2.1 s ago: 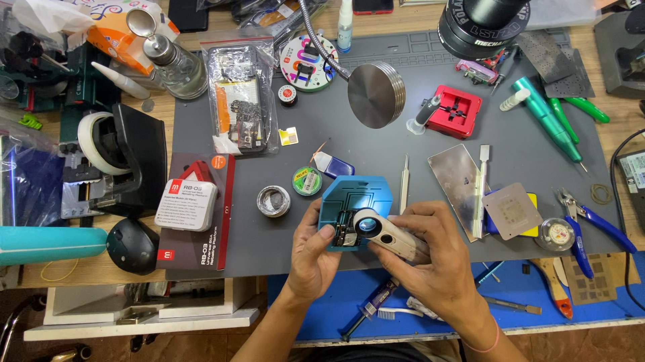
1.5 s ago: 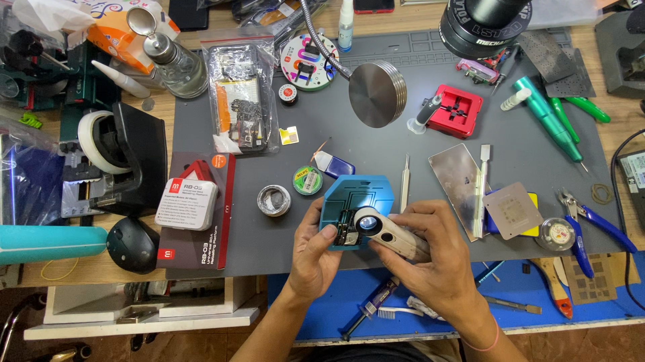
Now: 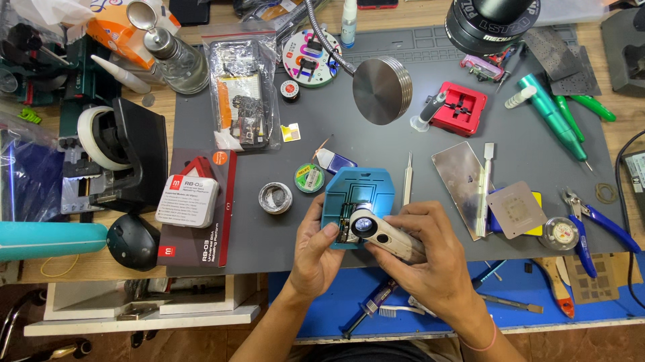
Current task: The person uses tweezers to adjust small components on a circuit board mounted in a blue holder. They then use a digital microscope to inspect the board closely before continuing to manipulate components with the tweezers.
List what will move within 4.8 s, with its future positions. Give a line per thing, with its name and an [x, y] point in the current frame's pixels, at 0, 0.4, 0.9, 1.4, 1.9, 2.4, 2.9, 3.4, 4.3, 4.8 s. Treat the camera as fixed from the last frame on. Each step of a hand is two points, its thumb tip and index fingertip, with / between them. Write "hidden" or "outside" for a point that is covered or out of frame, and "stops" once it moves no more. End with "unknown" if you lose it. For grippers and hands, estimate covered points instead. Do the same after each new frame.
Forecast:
blue holder with circuit board: [357, 207] [357, 206] [356, 208] [356, 225] stops
white handheld magnifier: [387, 235] [387, 235] [440, 211] [534, 170] stops
metal tweezers: [408, 186] [408, 186] [408, 186] [408, 186] [408, 186] [426, 187] [455, 214] [472, 213] [440, 228] [432, 224]
left hand: [335, 226]/[343, 193] [335, 225]/[343, 191] [332, 226]/[342, 192] [340, 199]/[354, 196] [354, 202]/[358, 192] [360, 245]/[351, 190] [360, 257]/[350, 196] [359, 256]/[346, 195] stops
right hand: [372, 249]/[390, 217] [372, 250]/[391, 216] [420, 222]/[449, 197] [526, 169]/[543, 160] [525, 178]/[529, 169] [417, 192]/[420, 169] [448, 199]/[447, 173] [442, 208]/[429, 204] [403, 226]/[404, 216] [400, 222]/[406, 217]

